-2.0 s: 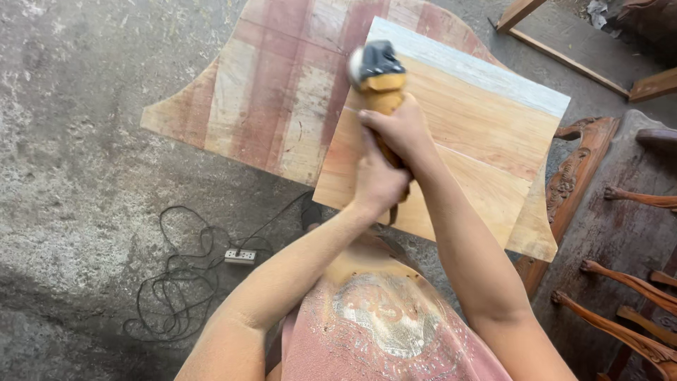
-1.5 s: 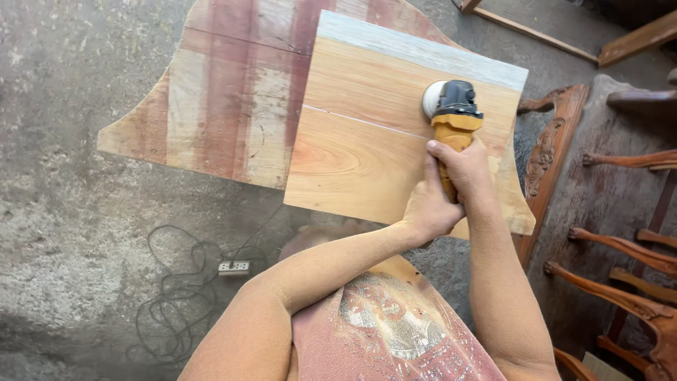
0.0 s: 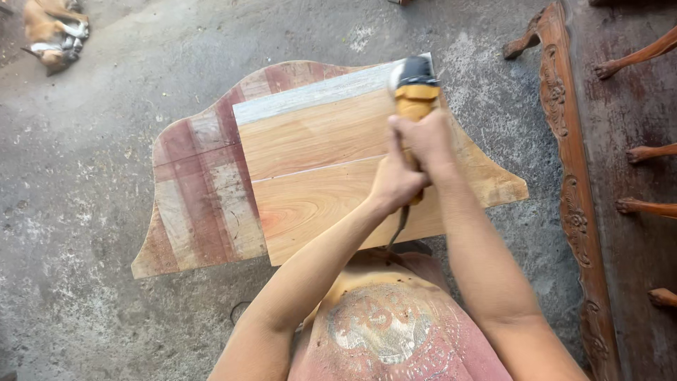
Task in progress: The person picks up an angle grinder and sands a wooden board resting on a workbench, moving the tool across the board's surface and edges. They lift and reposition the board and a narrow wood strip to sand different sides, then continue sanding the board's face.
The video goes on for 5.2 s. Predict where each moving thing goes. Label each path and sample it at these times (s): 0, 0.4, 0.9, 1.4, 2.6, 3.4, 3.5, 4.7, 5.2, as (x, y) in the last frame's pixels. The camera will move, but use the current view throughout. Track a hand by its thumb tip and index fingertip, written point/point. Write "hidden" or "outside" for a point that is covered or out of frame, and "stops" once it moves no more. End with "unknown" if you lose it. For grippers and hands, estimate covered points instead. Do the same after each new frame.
yellow and black angle grinder: (415, 114) (400, 118) (339, 135) (326, 125) (273, 135) (408, 108) (392, 110) (299, 175) (395, 217)
left hand: (435, 171)/(385, 118) (424, 180)/(373, 130) (380, 179)/(346, 156) (363, 172)/(305, 145) (313, 174)/(267, 158) (429, 165)/(381, 121) (413, 167)/(363, 126) (340, 227)/(301, 198) (318, 229)/(300, 194)
right hand: (394, 124)/(402, 125) (379, 128)/(395, 123) (322, 146)/(347, 134) (315, 139)/(329, 140) (267, 151)/(278, 141) (391, 117)/(399, 116) (373, 121)/(382, 121) (288, 193)/(300, 175) (373, 221)/(390, 203)

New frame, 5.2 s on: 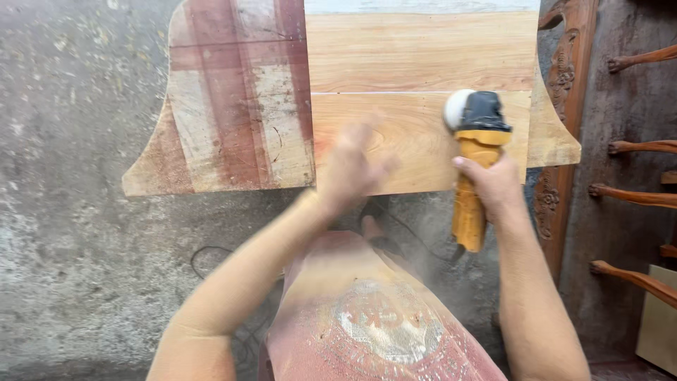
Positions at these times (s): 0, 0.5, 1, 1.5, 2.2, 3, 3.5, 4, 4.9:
yellow and black angle grinder: (477, 159) (363, 198) (503, 224) (513, 240) (375, 140) (513, 145) (399, 125) (482, 125) (474, 99)
left hand: (394, 160)/(381, 117) (356, 46)/(328, 28) unknown
right hand: (454, 160)/(467, 145) (354, 216)/(373, 185) (480, 225)/(491, 210) (493, 240)/(507, 224) (356, 151)/(370, 126) (490, 141)/(501, 131) (382, 137)/(398, 112) (461, 127)/(474, 114) (452, 105)/(465, 95)

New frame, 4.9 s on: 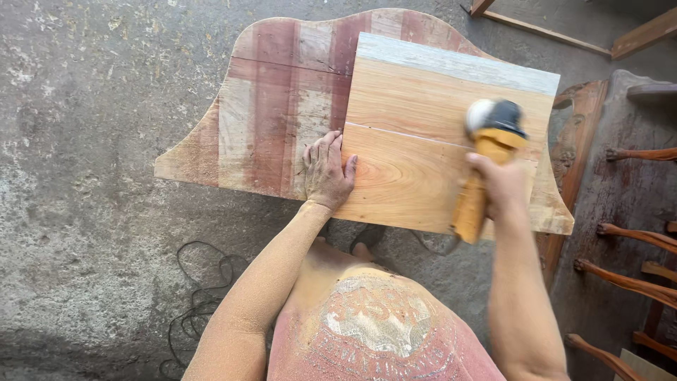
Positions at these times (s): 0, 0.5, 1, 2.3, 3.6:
yellow and black angle grinder: (489, 159) (437, 139) (521, 146) (578, 344) (604, 325)
rectangular wooden board with a pale edge stripe: (444, 138) (444, 138) (444, 138) (441, 142) (305, 153)
left hand: (354, 158)/(339, 135) (354, 159)/(339, 136) (353, 160)/(340, 136) (383, 222)/(394, 175) (263, 184)/(258, 188)
right hand: (469, 160)/(481, 153) (419, 142)/(432, 128) (503, 140)/(511, 137) (578, 336)/(574, 329) (593, 325)/(600, 311)

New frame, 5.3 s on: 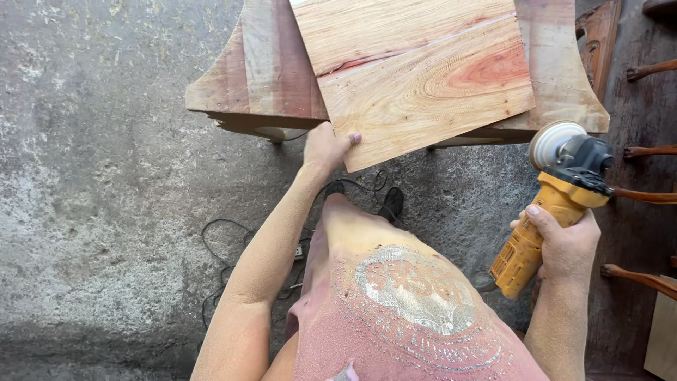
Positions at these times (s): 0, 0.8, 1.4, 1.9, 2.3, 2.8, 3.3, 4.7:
yellow and black angle grinder: (553, 206) (380, 199) (411, 194) (481, 179) (550, 150) (489, 155) (513, 152) (513, 60)
rectangular wooden board with a pale edge stripe: (410, 55) (420, 75) (427, 90) (415, 89) (414, 88) (415, 53) stops
right hand: (532, 207)/(550, 191) (374, 220)/(387, 193) (398, 212)/(411, 185) (464, 190)/(477, 171) (530, 153)/(540, 142) (476, 162)/(489, 149) (505, 154)/(517, 143) (492, 54)/(500, 58)

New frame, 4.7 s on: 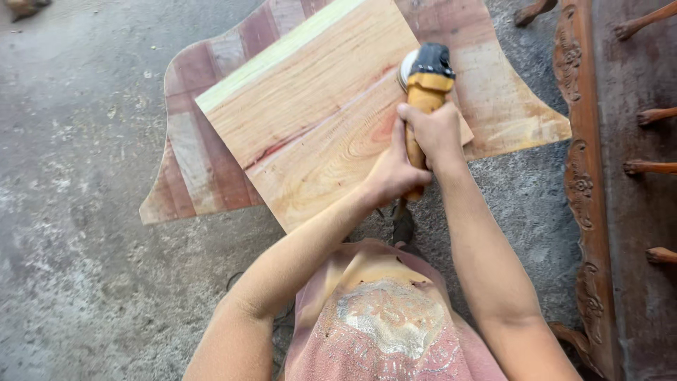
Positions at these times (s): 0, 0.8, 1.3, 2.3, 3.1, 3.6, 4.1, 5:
yellow and black angle grinder: (424, 106) (360, 134) (342, 231) (233, 105) (372, 214) (341, 244) (428, 210) (498, 180)
rectangular wooden board with a pale edge stripe: (333, 114) (333, 114) (333, 114) (333, 114) (333, 114) (333, 114) (339, 131) (339, 132)
left hand: (427, 175)/(396, 113) (411, 176)/(350, 154) (414, 211)/(382, 210) (305, 119)/(256, 123) (440, 235)/(381, 227) (404, 282)/(360, 257) (262, 147)/(246, 150) (273, 148)/(238, 136)
right hand: (401, 106)/(417, 101) (351, 155)/(356, 132) (349, 256)/(331, 229) (236, 128)/(239, 117) (367, 244)/(365, 212) (336, 269)/(344, 234) (406, 224)/(419, 201) (477, 185)/(488, 169)

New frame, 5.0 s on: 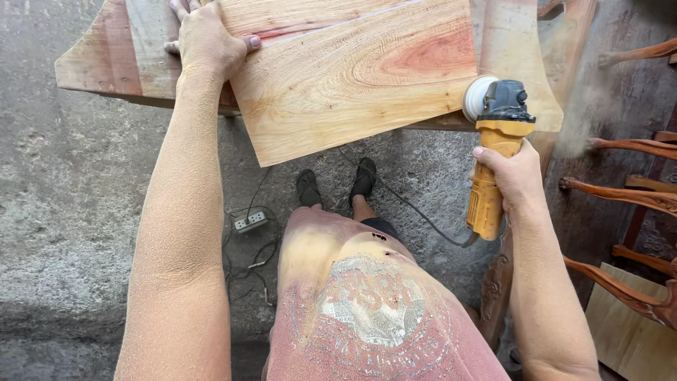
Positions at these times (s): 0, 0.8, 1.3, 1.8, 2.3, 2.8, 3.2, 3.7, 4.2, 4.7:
yellow and black angle grinder: (497, 150) (472, 138) (314, 159) (298, 159) (287, 152) (420, 129) (435, 113) (300, 137) (429, 108) (404, 103)
rectangular wooden board with a pale edge stripe: (349, 51) (354, 43) (340, 28) (340, 28) (340, 28) (340, 28) (340, 28) (344, 22) (343, 23) (349, 26)
left hand: (265, 44)/(221, 12) (244, 20)/outside unknown
right hand: (477, 149)/(490, 138) (449, 138)/(460, 126) (301, 182)/(315, 152) (289, 181)/(303, 149) (278, 171)/(287, 139) (405, 142)/(416, 121) (417, 114)/(432, 87) (283, 154)/(296, 122) (409, 115)/(420, 96) (386, 110)/(399, 90)

